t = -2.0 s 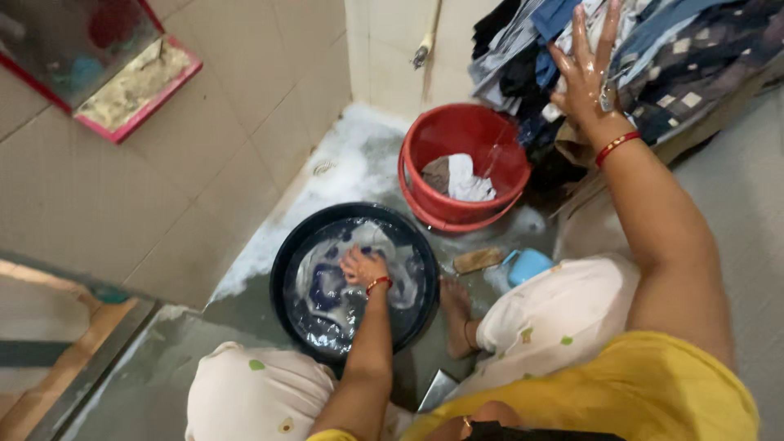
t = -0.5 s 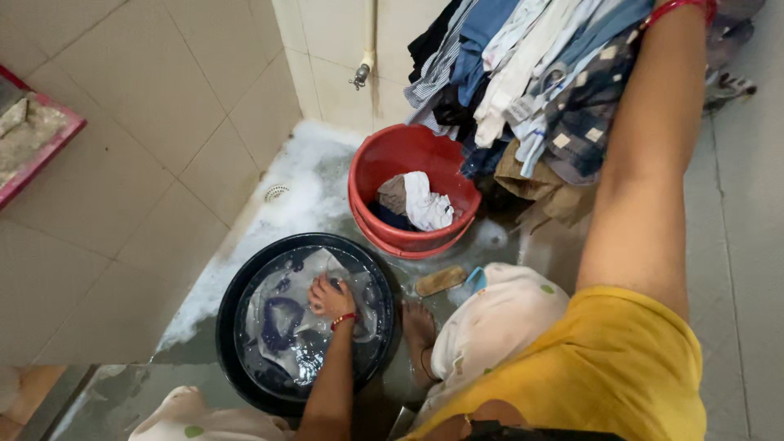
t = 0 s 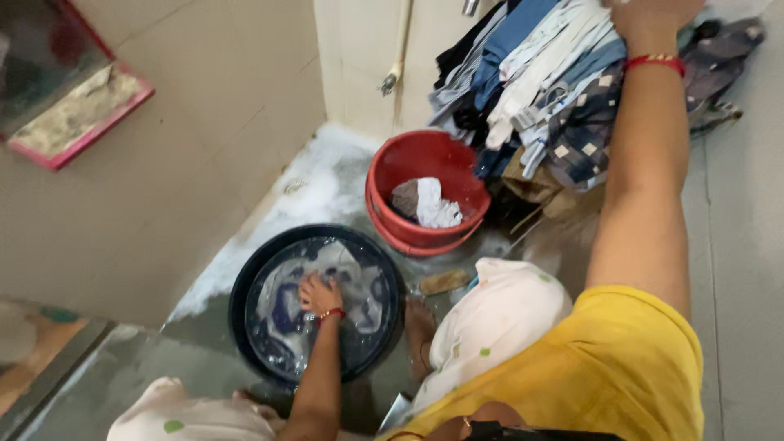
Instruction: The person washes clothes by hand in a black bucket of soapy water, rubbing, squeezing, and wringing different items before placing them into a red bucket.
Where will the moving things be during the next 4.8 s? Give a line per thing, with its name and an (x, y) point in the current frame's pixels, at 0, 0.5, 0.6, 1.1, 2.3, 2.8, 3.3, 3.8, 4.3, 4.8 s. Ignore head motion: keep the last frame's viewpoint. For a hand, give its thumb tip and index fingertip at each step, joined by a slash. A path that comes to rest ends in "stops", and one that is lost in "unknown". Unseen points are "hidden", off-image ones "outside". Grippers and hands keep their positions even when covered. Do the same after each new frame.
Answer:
cream cloth with blue spots: (316, 292) (321, 285) (314, 289) (319, 294) (320, 319) (330, 328) (312, 306) (271, 223) (311, 288) (308, 292)
left hand: (333, 275)/(311, 266) (304, 308)/(285, 302) (307, 314)/(285, 306) (309, 337)/(296, 318) (293, 316)/(272, 303) (308, 318)/(295, 313) (267, 291)/(266, 286) (180, 229)/(175, 235) (301, 328)/(298, 317) (287, 325)/(282, 323)

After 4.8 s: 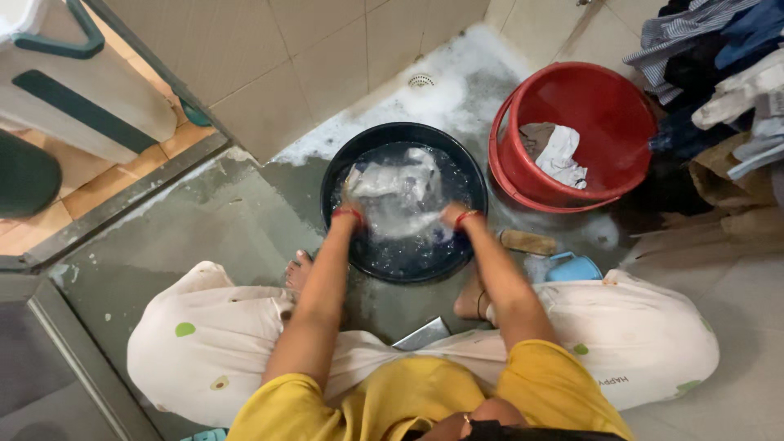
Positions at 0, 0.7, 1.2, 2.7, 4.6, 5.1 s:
cream cloth with blue spots: (398, 196) (405, 159) (404, 200) (401, 180) (747, 115) (747, 115)
white T-shirt: (561, 157) (561, 157) (561, 157) (561, 157) (561, 157) (563, 181)
left hand: (368, 217)/(363, 213) (349, 132)/(359, 121) (388, 256)/(389, 244) (384, 159)/(402, 163) (442, 175)/(444, 178) (397, 181)/(400, 182)
right hand: (436, 220)/(439, 221) (481, 134)/(467, 130) (426, 253)/(420, 252) (384, 175)/(401, 168) outside (553, 159)/(561, 157)

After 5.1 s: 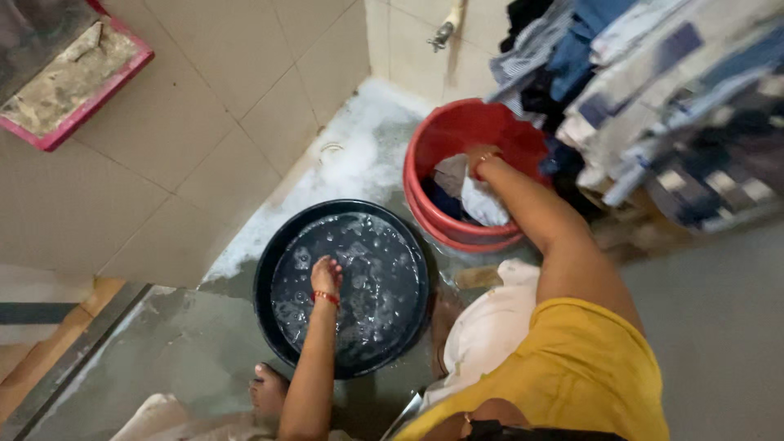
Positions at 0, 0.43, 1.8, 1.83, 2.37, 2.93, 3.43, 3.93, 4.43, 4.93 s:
white T-shirt: (483, 198) (479, 194) (344, 305) (343, 307) (339, 292) (337, 271) (331, 269) (329, 260) (334, 266) (337, 277)
left hand: (326, 252)/(330, 251) (323, 256)/(327, 253) (270, 245)/(268, 247) (269, 246)/(267, 248) (285, 241)/(264, 238) (347, 300)/(324, 275) (331, 297)/(324, 280) (329, 310)/(314, 292) (326, 317)/(322, 309) (342, 275)/(312, 273)
right hand: (466, 181)/(474, 175) (468, 214)/(475, 211) (364, 247)/(368, 236) (364, 246)/(367, 236) (387, 232)/(391, 226) (350, 292)/(366, 260) (355, 273)/(364, 257) (360, 290)/(358, 279) (377, 310)/(378, 299) (369, 253)/(369, 246)

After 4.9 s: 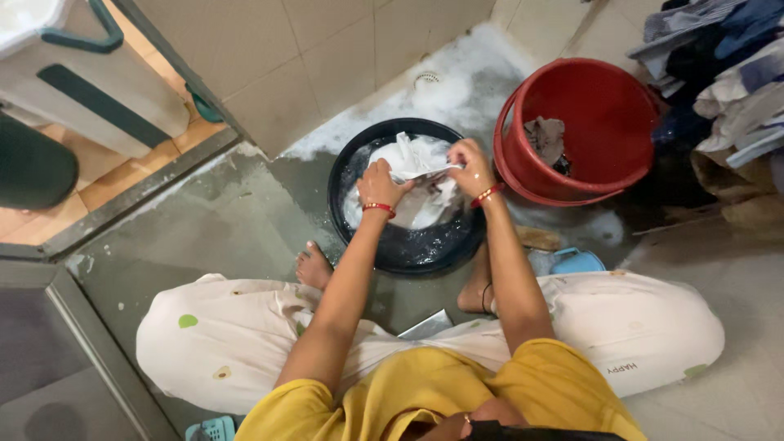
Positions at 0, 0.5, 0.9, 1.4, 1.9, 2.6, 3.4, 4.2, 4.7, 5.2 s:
white T-shirt: (414, 181) (415, 188) (409, 186) (404, 205) (403, 200) (405, 201) (431, 115) (394, 199) (402, 188) (415, 114)
left hand: (415, 183)/(387, 172) (380, 175)/(390, 171) (386, 170)/(387, 152) (397, 186)/(384, 172) (398, 175)/(394, 164) (379, 190)/(379, 186) (328, 49)/(325, 10) (401, 209)/(400, 195) (377, 189)/(382, 178) (338, 54)/(341, 38)
right hand: (453, 169)/(457, 160) (471, 155)/(483, 148) (439, 159)/(434, 147) (406, 182)/(409, 159) (403, 193)/(407, 178) (414, 197)/(416, 193) (547, 52)/(545, 19) (409, 205)/(409, 186) (424, 175)/(427, 158) (518, 31)/(498, 26)

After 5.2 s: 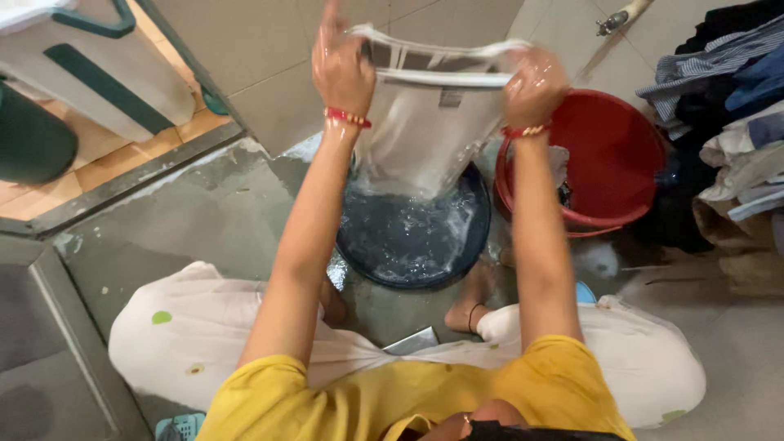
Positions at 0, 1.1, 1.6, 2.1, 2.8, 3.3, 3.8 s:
white T-shirt: (426, 123) (404, 199) (421, 176) (442, 125) (406, 224) (425, 144) (440, 99)
left hand: (358, 56)/(363, 41) (382, 254)/(380, 247) (361, 95)/(362, 98) (364, 61)/(363, 55) (380, 255)/(379, 245) (357, 51)/(365, 57) unknown
right hand: (534, 54)/(514, 47) (426, 264)/(425, 264) (514, 138)/(509, 128) (558, 77)/(557, 68) (426, 256)/(431, 249) (531, 63)/(542, 56) (549, 54)/(552, 40)

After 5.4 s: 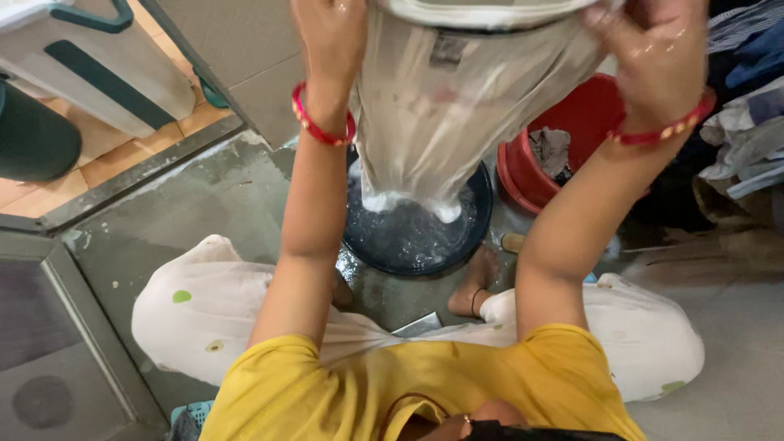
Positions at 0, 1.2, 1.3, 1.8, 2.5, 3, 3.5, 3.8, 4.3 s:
white T-shirt: (447, 98) (405, 206) (411, 198) (432, 143) (457, 123) (404, 207) (408, 207) (415, 200) (445, 118)
left hand: (358, 13)/(369, 23) (389, 187)/(399, 168) (381, 182)/(394, 164) (383, 129)/(392, 94) (353, 36)/(367, 32) (402, 198)/(402, 175) (399, 202)/(401, 191) (420, 169)/(421, 165) (437, 179)/(405, 144)
right hand: (588, 34)/(582, 22) (428, 190)/(429, 184) (437, 185)/(437, 179) (479, 130)/(486, 115) (629, 37)/(634, 10) (414, 197)/(418, 179) (409, 201)/(413, 186) (409, 179)/(412, 166) (464, 87)/(468, 72)

